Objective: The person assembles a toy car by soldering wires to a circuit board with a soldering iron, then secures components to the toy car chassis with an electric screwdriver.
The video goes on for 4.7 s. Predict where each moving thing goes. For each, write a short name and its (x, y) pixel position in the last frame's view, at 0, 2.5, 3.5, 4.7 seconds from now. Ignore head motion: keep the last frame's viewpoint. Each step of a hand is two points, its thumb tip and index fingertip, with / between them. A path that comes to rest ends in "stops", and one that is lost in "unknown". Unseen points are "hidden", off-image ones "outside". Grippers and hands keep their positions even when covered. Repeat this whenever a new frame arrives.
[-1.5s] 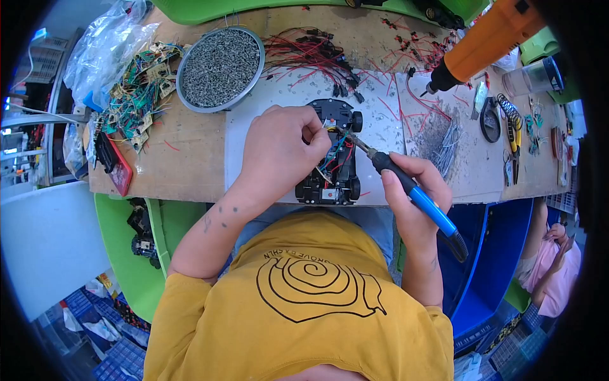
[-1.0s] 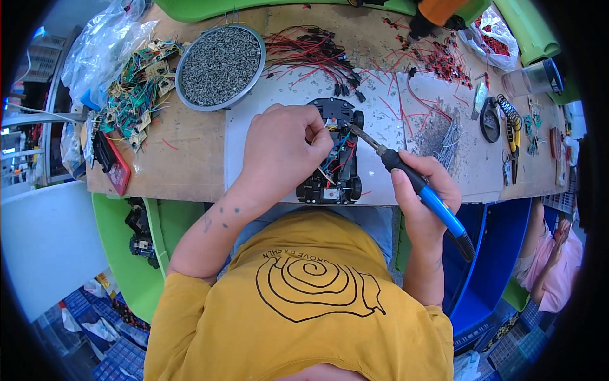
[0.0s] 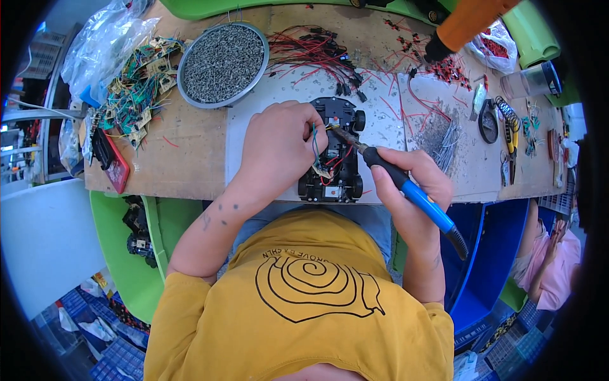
blue-handled soldering iron: (402, 183) (421, 216) (418, 216) (418, 241)
right hand: (376, 172)/(384, 152) (399, 193)/(412, 173) (397, 196)/(408, 175) (399, 233)/(412, 216)

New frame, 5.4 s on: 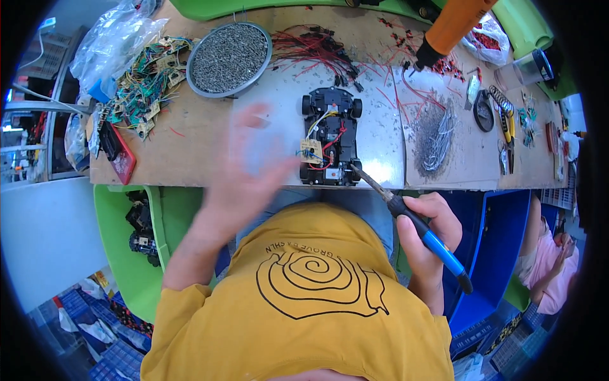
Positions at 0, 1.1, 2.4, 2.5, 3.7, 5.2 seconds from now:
blue-handled soldering iron: (419, 227) (418, 227) (425, 221) (425, 222) (404, 238) (515, 124)
left hand: (273, 156)/(261, 130) (323, 173)/(327, 167) (321, 180)/(326, 172) (320, 181)/(324, 173) (324, 188)/(328, 181) (306, 176)/(305, 162)
right hand: (399, 220)/(407, 205) (395, 217)/(404, 204) (404, 216)/(412, 201) (405, 216)/(413, 201) (385, 231)/(389, 216) (355, 147)/(346, 133)

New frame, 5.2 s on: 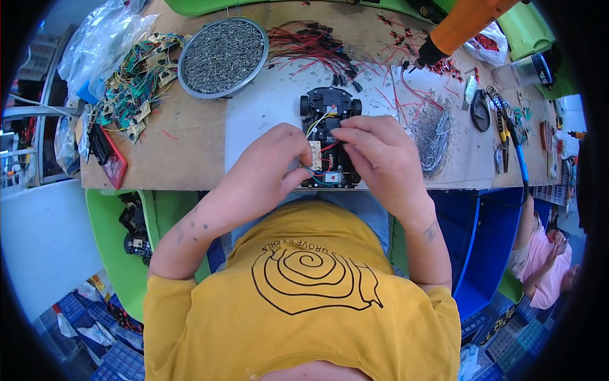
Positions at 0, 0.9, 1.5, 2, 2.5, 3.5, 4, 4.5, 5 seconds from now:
small beige circuit board with wires: (314, 155) (323, 146) (333, 144) (328, 140) (335, 141) stops
left hand: (303, 178)/(302, 163) (318, 167)/(324, 137) (327, 163)/(334, 135) (324, 161)/(328, 131) (325, 162)/(333, 134) (220, 62)/(216, 57) (236, 100)/(230, 91) (217, 72)/(211, 69) (216, 65)/(213, 61)
right hand: (353, 148)/(344, 135) (361, 166)/(353, 153) (363, 169)/(353, 157) (361, 170)/(351, 156) (360, 168)/(351, 154) (341, 158)/(345, 128) stops

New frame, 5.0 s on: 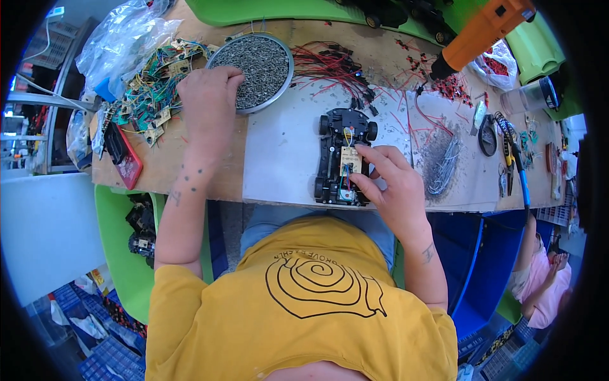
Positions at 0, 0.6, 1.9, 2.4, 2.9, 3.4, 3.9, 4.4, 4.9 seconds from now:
black toy car chassis: (344, 157) (345, 156) (351, 157) (349, 157) (351, 156) (349, 154) (348, 154) (346, 156) (106, 226)
orange electric screwdriver: (483, 32) (483, 32) (501, 140) (499, 152) (491, 163) (492, 133) (480, 111) (457, 97) (498, 92)
left hand: (240, 79)/(237, 75) (320, 141)/(322, 133) (360, 172)/(355, 161) (353, 170)/(354, 163) (347, 169)/(358, 156) (349, 170)/(344, 160) (360, 183)/(339, 151) (352, 178)/(340, 145) (118, 217)/(99, 215)
right hand: (354, 178)/(362, 151) (356, 179)/(361, 152) (525, 149)/(464, 85) (505, 166)/(454, 100) (475, 172)/(440, 116) (500, 143)/(434, 77) (462, 105)/(415, 68) (405, 93)/(392, 65) (489, 71)/(477, 55)

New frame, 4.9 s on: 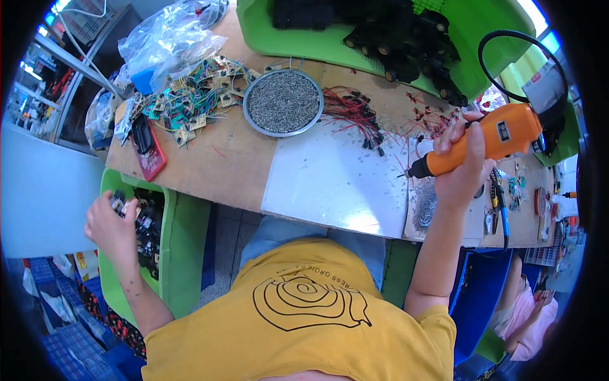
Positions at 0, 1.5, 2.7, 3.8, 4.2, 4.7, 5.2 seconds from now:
orange electric screwdriver: (481, 141) (455, 81) stops
black toy car chassis: hidden (342, 182) (300, 176) (324, 170) (329, 170) (338, 173) (346, 186)
red and black connector wire: hidden (382, 146) hidden (330, 174) (327, 174) (335, 171) (345, 167)
left hand: (136, 200)/(117, 193) (338, 205)/(349, 171) (277, 170)/(282, 153) (311, 175)/(313, 159) (316, 180)/(318, 160) (324, 192)/(327, 167) (337, 160)/(331, 138)
right hand: (473, 125)/(466, 113) (378, 155)/(387, 149) (466, 177)/(461, 176) (348, 191)/(348, 176) (338, 193)/(338, 182) (334, 192)/(338, 179) (367, 193)/(371, 188)

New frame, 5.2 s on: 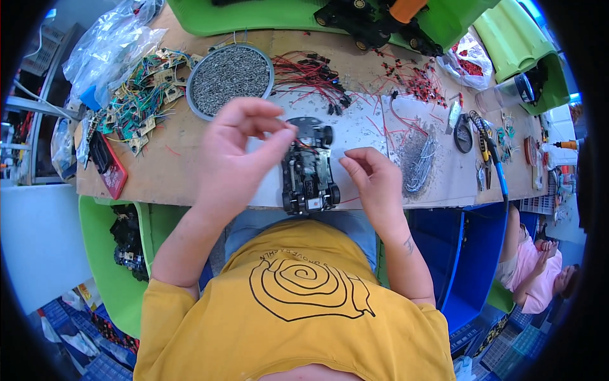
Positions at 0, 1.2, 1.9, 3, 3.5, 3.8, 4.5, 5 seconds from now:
black toy car chassis: (308, 166) (317, 171) (325, 160) (325, 160) (325, 160) (325, 160) (325, 160) (329, 164)
red and black connector wire: (303, 144) (328, 153) (336, 147) (326, 121) (324, 120) (323, 118) hidden hidden
small switch with red wire: hidden hidden hidden hidden hidden (405, 87) (384, 129) (418, 138)
left hand: (292, 137)/(280, 112) (315, 166)/(315, 158) (322, 160)/(323, 149) (324, 131)/(320, 134) (321, 136)/(315, 134) (321, 134)/(316, 133) (333, 157)/(340, 145) (318, 159)/(325, 149)
right hand: (339, 164)/(343, 158) (334, 165)/(330, 156) (337, 151)/(340, 144) (390, 91)/(397, 84) (417, 82)/(417, 80) (410, 92)/(412, 88) (390, 131)/(387, 121) (423, 139)/(417, 132)

